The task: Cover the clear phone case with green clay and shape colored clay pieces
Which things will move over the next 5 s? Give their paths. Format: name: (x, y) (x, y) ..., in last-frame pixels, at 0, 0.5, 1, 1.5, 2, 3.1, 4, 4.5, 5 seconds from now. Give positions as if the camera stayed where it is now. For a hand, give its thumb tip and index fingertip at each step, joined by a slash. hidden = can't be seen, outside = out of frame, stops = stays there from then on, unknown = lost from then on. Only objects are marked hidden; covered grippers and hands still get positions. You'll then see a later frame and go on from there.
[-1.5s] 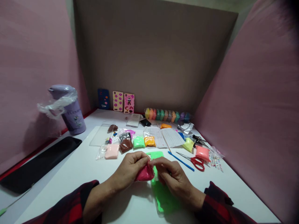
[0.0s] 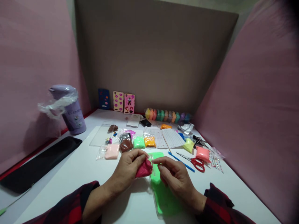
right hand: (159, 166)/(152, 164) (160, 165)/(154, 166) (158, 168)/(151, 166) (156, 169)/(153, 170) (158, 172)/(151, 174) (157, 175)/(154, 176) (155, 177)/(154, 176) (154, 176)/(150, 174) (151, 176)/(154, 176)

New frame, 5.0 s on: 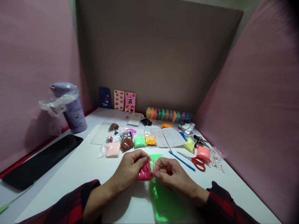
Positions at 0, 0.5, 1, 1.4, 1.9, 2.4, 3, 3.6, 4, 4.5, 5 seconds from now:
small magenta clay piece: hidden hidden hidden hidden (159, 163) (159, 164) (158, 168) (165, 159) (161, 163) hidden hidden
left hand: (150, 157)/(150, 162) (153, 161)/(151, 162) (153, 171)/(151, 161) (154, 175)/(152, 165) (154, 172)/(151, 163) (154, 170)/(151, 161) (154, 171)/(152, 162) (152, 161)/(143, 158) (148, 161)/(146, 155) (151, 158)/(146, 155) (152, 161)/(146, 159)
right hand: (152, 174)/(155, 175) (157, 172)/(156, 171) (158, 171)/(153, 169) (159, 174)/(155, 175) (159, 164)/(159, 169) (159, 164)/(159, 166) (157, 170)/(155, 173) (168, 162)/(163, 153) (168, 164)/(167, 164) (154, 162)/(159, 168) (156, 162)/(160, 170)

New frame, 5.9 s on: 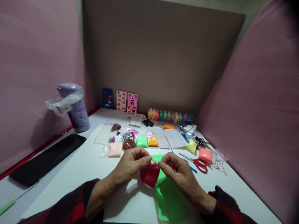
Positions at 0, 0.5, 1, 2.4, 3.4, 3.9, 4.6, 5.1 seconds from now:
bag of magenta clay: (150, 174) (149, 176) (149, 181) (137, 181) (129, 172) stops
small magenta clay piece: hidden hidden hidden hidden (173, 156) (169, 163) (166, 162) (165, 160)
left hand: (152, 158)/(149, 161) (154, 160)/(151, 164) (153, 162)/(151, 166) (146, 152)/(140, 159) (146, 155)/(143, 159) (152, 161)/(150, 163) (155, 156)/(154, 161) (164, 159)/(161, 163)
right hand: (159, 162)/(162, 168) (158, 164)/(161, 172) (158, 164)/(161, 172) (173, 155)/(171, 155) (171, 159)/(168, 156) (171, 160)/(167, 159) (169, 162)/(166, 159) (164, 161)/(164, 159)

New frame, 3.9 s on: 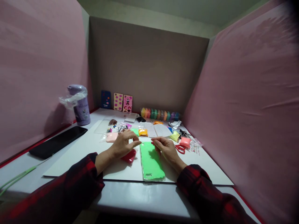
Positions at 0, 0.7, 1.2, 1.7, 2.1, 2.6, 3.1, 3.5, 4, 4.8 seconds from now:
left hand: (141, 142)/(139, 143) (142, 137)/(142, 142) (148, 139)/(147, 143) (147, 142)/(147, 145) (147, 139)/(149, 143) (148, 139)/(148, 145) (150, 144)/(151, 141) (149, 140)/(150, 140) (150, 140)/(149, 143) (151, 141)/(151, 145)
right hand: (154, 140)/(152, 141) (152, 139)/(151, 139) (149, 141)/(150, 140) (149, 147)/(148, 143) (149, 143)/(148, 143) (150, 143)/(148, 144) (150, 144)/(148, 147) (150, 143)/(149, 144) (150, 145)/(150, 144) (152, 145)/(151, 144)

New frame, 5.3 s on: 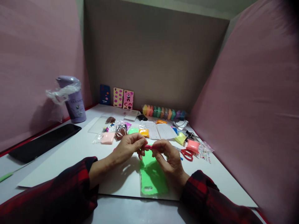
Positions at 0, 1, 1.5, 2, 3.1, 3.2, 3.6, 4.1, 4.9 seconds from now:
left hand: (148, 140)/(147, 146) (148, 140)/(142, 147) (148, 143)/(144, 147) (147, 147)/(145, 149) (149, 146)/(146, 148) (149, 145)/(146, 147) (149, 142)/(146, 146) (151, 146)/(151, 147) (149, 151)/(152, 153)

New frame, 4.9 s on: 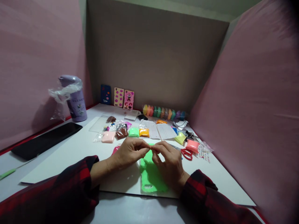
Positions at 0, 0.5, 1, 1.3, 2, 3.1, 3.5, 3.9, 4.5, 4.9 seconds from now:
small magenta clay piece: (151, 147) (153, 148) (153, 144) (151, 145) (151, 148) (150, 149) (149, 153) (147, 145) (145, 145) hidden
left hand: (149, 150)/(152, 151) (153, 150)/(156, 150) (146, 137)/(146, 141) (151, 145)/(152, 143) (152, 145)/(149, 153) (152, 148)/(149, 153) (153, 153)/(148, 156) (150, 142)/(152, 144) (149, 140)/(148, 143) (148, 139)/(148, 145)
right hand: (155, 150)/(150, 148) (157, 149)/(153, 150) (158, 144)/(155, 145) (154, 148)/(153, 146) (153, 150)/(152, 148) (153, 153)/(150, 152) (154, 154)/(151, 157) (158, 145)/(153, 141) (158, 144)/(154, 141) (160, 141)/(158, 146)

